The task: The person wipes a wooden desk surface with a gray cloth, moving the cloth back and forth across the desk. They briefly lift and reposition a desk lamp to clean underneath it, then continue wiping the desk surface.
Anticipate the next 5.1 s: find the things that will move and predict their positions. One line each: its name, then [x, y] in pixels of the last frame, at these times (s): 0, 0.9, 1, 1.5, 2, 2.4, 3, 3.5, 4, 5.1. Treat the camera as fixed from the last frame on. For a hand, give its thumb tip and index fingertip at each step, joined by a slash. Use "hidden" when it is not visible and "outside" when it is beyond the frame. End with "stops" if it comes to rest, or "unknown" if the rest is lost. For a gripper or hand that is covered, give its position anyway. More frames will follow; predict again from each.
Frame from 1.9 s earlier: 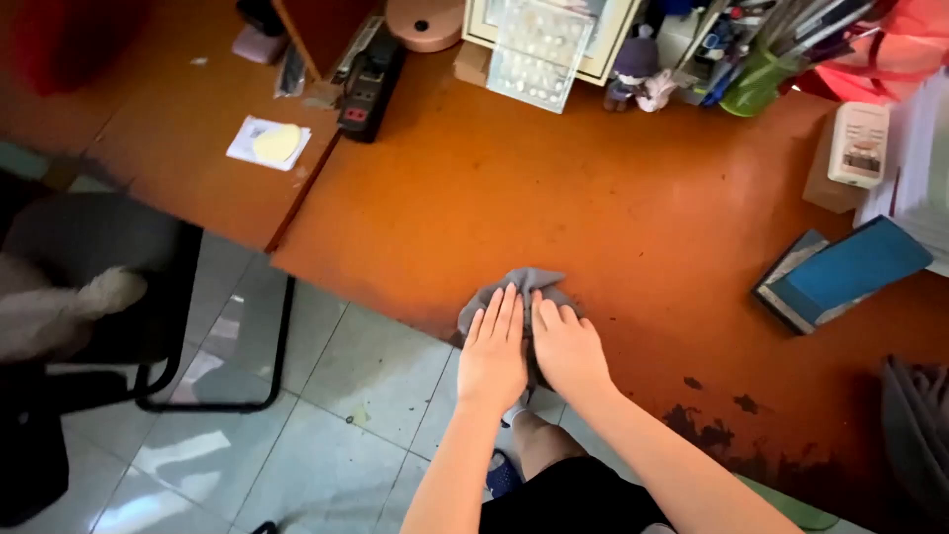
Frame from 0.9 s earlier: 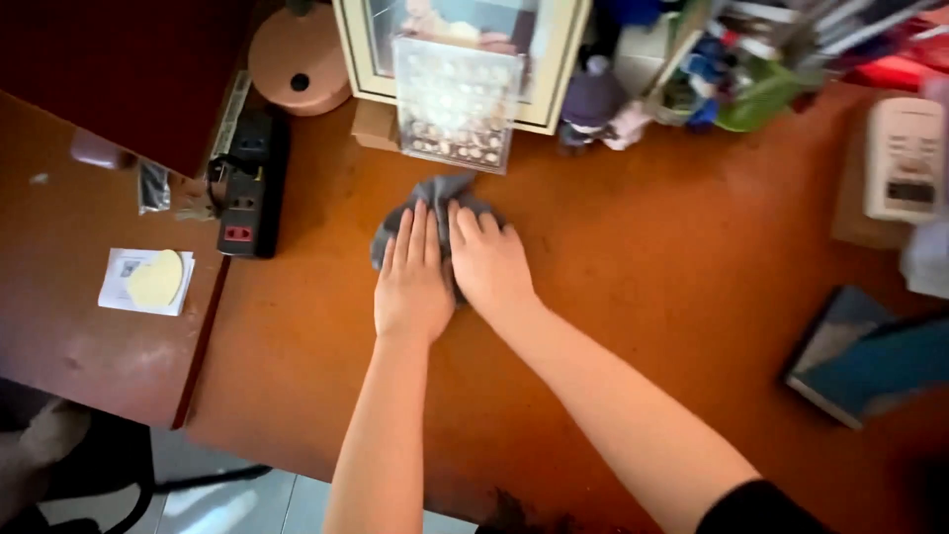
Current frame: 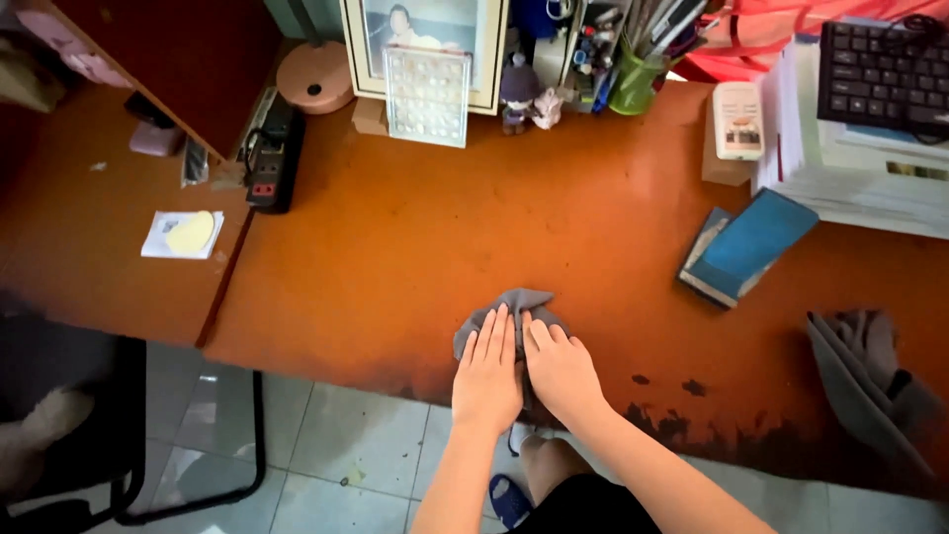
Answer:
gray cloth: [512, 329] [474, 154] [479, 159] [527, 299] [538, 282] [529, 191] [548, 275] [563, 403] [595, 259] [597, 371]
left hand: [520, 368]/[511, 319] [476, 174]/[471, 143] [479, 182]/[475, 150] [531, 332]/[528, 284] [543, 304]/[545, 264] [534, 209]/[533, 173] [551, 305]/[552, 260] [571, 437]/[571, 387] [600, 285]/[599, 245] [600, 406]/[605, 361]
right hand: [539, 354]/[525, 316] [490, 173]/[486, 138] [495, 183]/[493, 148] [544, 326]/[548, 286] [562, 291]/[562, 280] [553, 197]/[554, 184] [571, 288]/[573, 279] [592, 420]/[593, 416] [617, 269]/[619, 260] [629, 400]/[625, 388]

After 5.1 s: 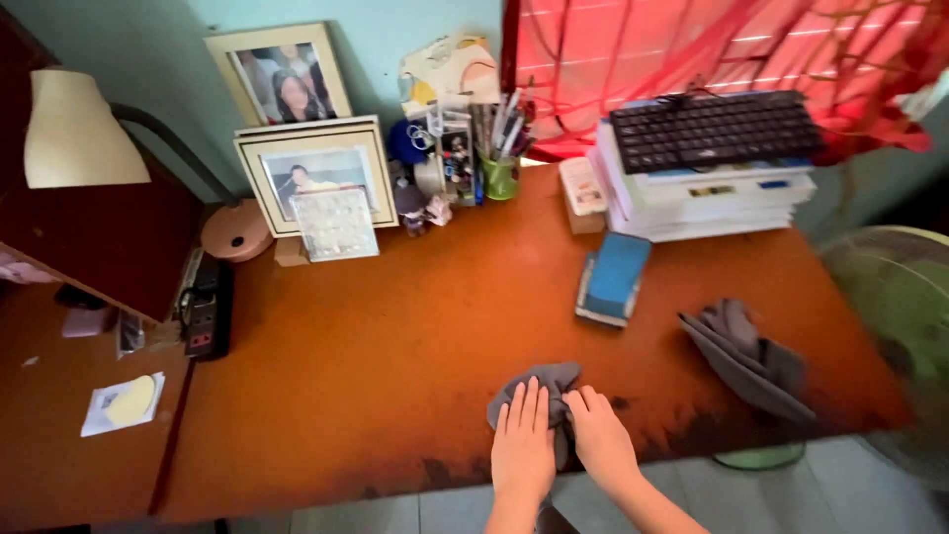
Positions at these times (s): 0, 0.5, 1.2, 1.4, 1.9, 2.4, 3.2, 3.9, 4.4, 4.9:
gray cloth: [540, 400] [571, 432] [524, 363] [524, 360] [526, 365] [528, 355] [526, 355] [557, 393] [615, 428] [612, 292]
blue phone stand: [612, 277] [612, 277] [582, 261] [528, 249] [545, 204] [555, 202] stops
left hand: [552, 431]/[543, 389] [570, 454]/[556, 408] [526, 378]/[507, 346] [523, 378]/[506, 345] [527, 382]/[509, 350] [525, 377]/[508, 339] [526, 377]/[509, 339] [558, 420]/[553, 378] [619, 455]/[612, 409] [613, 314]/[610, 282]
right hand: [572, 417]/[567, 408] [628, 347]/[634, 340] [597, 245]/[594, 244] [542, 236]/[541, 227] [553, 186]/[560, 183] [561, 185]/[568, 169] [568, 179]/[575, 161] [566, 411]/[560, 375] [633, 451]/[623, 410] [628, 306]/[619, 280]

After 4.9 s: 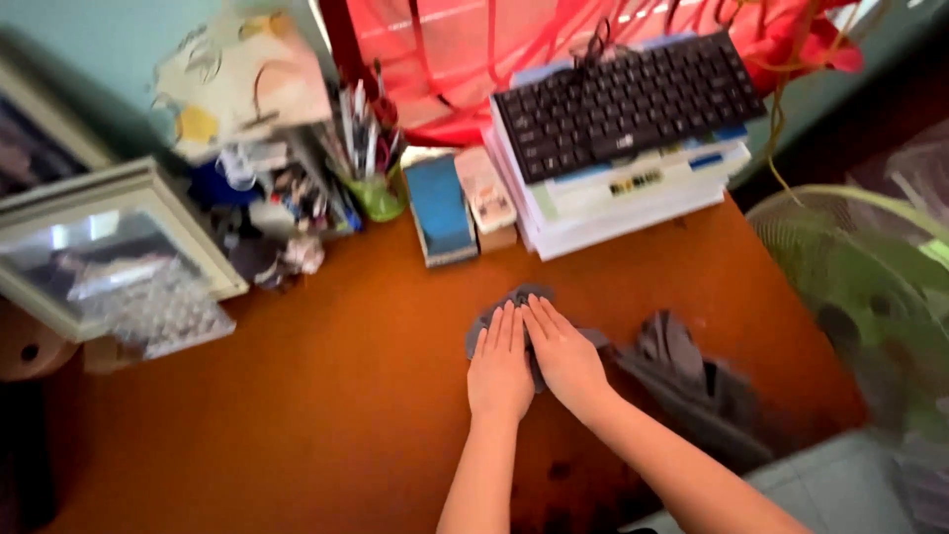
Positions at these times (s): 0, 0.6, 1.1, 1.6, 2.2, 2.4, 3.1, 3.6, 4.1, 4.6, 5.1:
gray cloth: [522, 326] [522, 313] [560, 502] [547, 448] [540, 294] [543, 315] [566, 509] [572, 518] [573, 507] [585, 518] [620, 398]
gray cloth: [691, 386] [691, 386] [691, 386] [691, 386] [691, 386] [691, 386] [691, 386] [591, 359] [451, 422] [442, 419] [442, 419]
left hand: [526, 354]/[518, 313] [528, 333]/[519, 295] outside/[558, 479] [550, 474]/[543, 425] [539, 315]/[535, 275] [541, 337]/[538, 299] outside/[551, 490] outside/[555, 492] outside/[555, 496] outside/[574, 500] [601, 432]/[612, 387]
right hand: [542, 340]/[527, 311] [529, 335]/[524, 294] [570, 527]/[563, 477] [560, 473]/[552, 429] [548, 309]/[548, 274] [557, 335]/[552, 299] [629, 488]/[637, 444] [608, 401]/[604, 376] [502, 485]/[493, 444] outside/[616, 511] [650, 435]/[633, 398]

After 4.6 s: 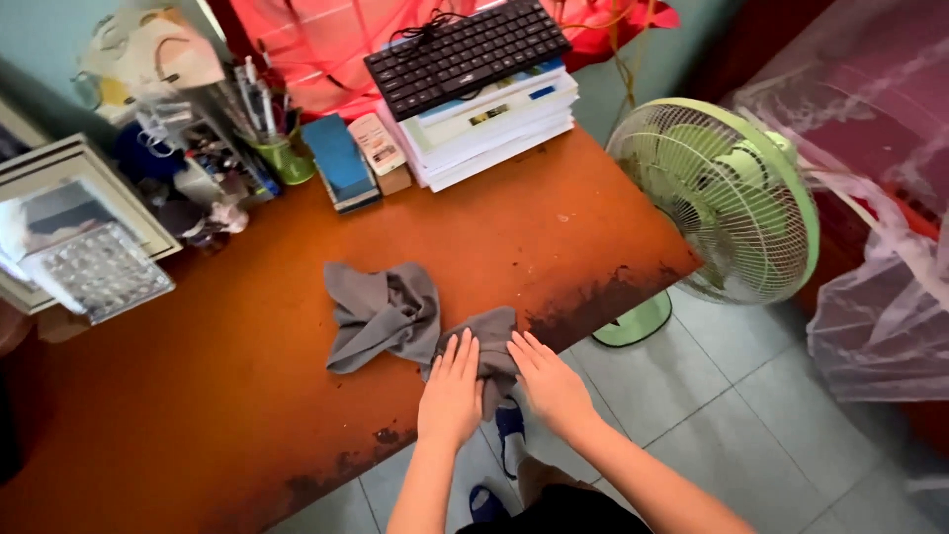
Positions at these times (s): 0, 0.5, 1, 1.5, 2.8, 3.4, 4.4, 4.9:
gray cloth: [486, 353] [507, 267] [478, 182] [514, 290] [528, 174] [560, 311] [580, 153] [607, 217]
left hand: [481, 379]/[475, 341] [496, 295]/[499, 260] [475, 198]/[473, 173] [506, 321]/[509, 284] [523, 188]/[521, 166] [555, 337]/[557, 301] [579, 168]/[578, 150] [603, 237]/[604, 210]
right hand: [518, 373]/[510, 344] [535, 290]/[516, 263] [496, 195]/[482, 175] [533, 311]/[519, 287] [544, 187]/[530, 165] [583, 340]/[567, 309] [591, 176]/[585, 146] [622, 243]/[617, 209]

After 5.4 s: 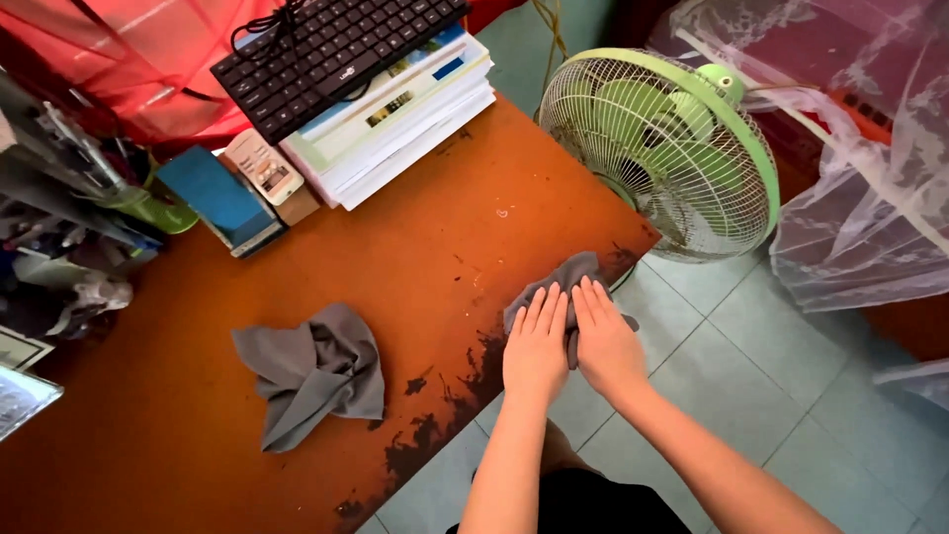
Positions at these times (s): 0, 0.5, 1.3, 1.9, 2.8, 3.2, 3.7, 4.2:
gray cloth: [566, 300] [546, 204] [528, 203] [440, 416] [414, 407] [399, 402] [355, 328] [315, 254]
gray cloth: [311, 374] [311, 374] [311, 374] [311, 374] [568, 215] [577, 230] stops
left hand: [558, 338]/[563, 295] [538, 233]/[540, 199] [523, 226]/[521, 195] [442, 452]/[425, 406] [409, 433]/[391, 394] [409, 432]/[389, 394] [363, 356]/[348, 320] [322, 276]/[305, 249]
right hand: [590, 328]/[578, 292] [560, 226]/[548, 191] [546, 228]/[530, 191] [396, 420]/[357, 411] [572, 266]/[572, 236] [426, 431]/[405, 395] [383, 341]/[352, 314] [335, 258]/[307, 236]

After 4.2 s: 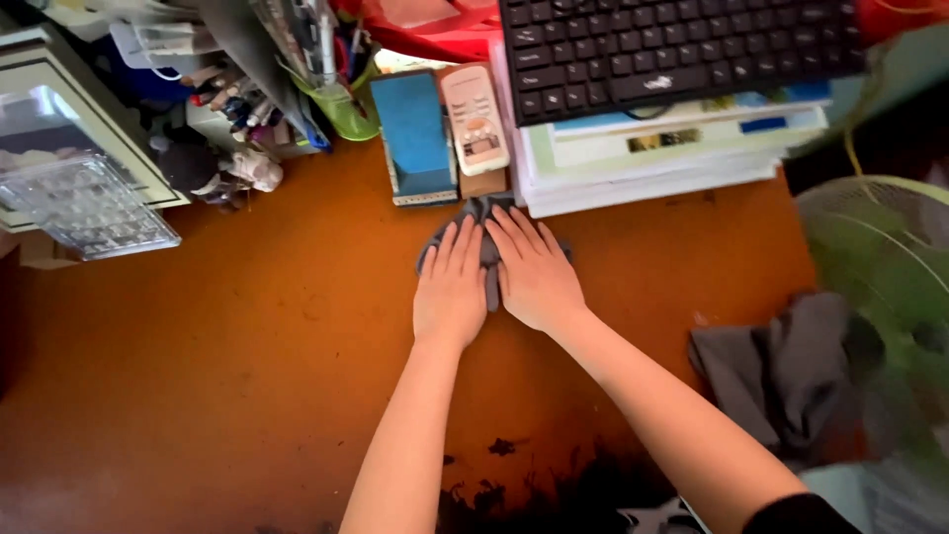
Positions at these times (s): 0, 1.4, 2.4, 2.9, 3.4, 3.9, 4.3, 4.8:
gray cloth: [486, 243] [548, 348] [572, 411] [578, 477] [615, 342] [622, 257] [553, 411] [483, 495]
left hand: [480, 271]/[477, 229] [532, 380]/[540, 335] [556, 447]/[568, 396] [567, 522]/[579, 466] [607, 372]/[609, 323] [636, 291]/[618, 244] [558, 463]/[547, 403] outside/[473, 497]
right hand: [505, 261]/[491, 222] [558, 376]/[555, 329] [584, 445]/[584, 395] [590, 509]/[593, 463] [618, 372]/[626, 324] [635, 291]/[634, 244] [568, 427]/[563, 376] [500, 508]/[490, 460]

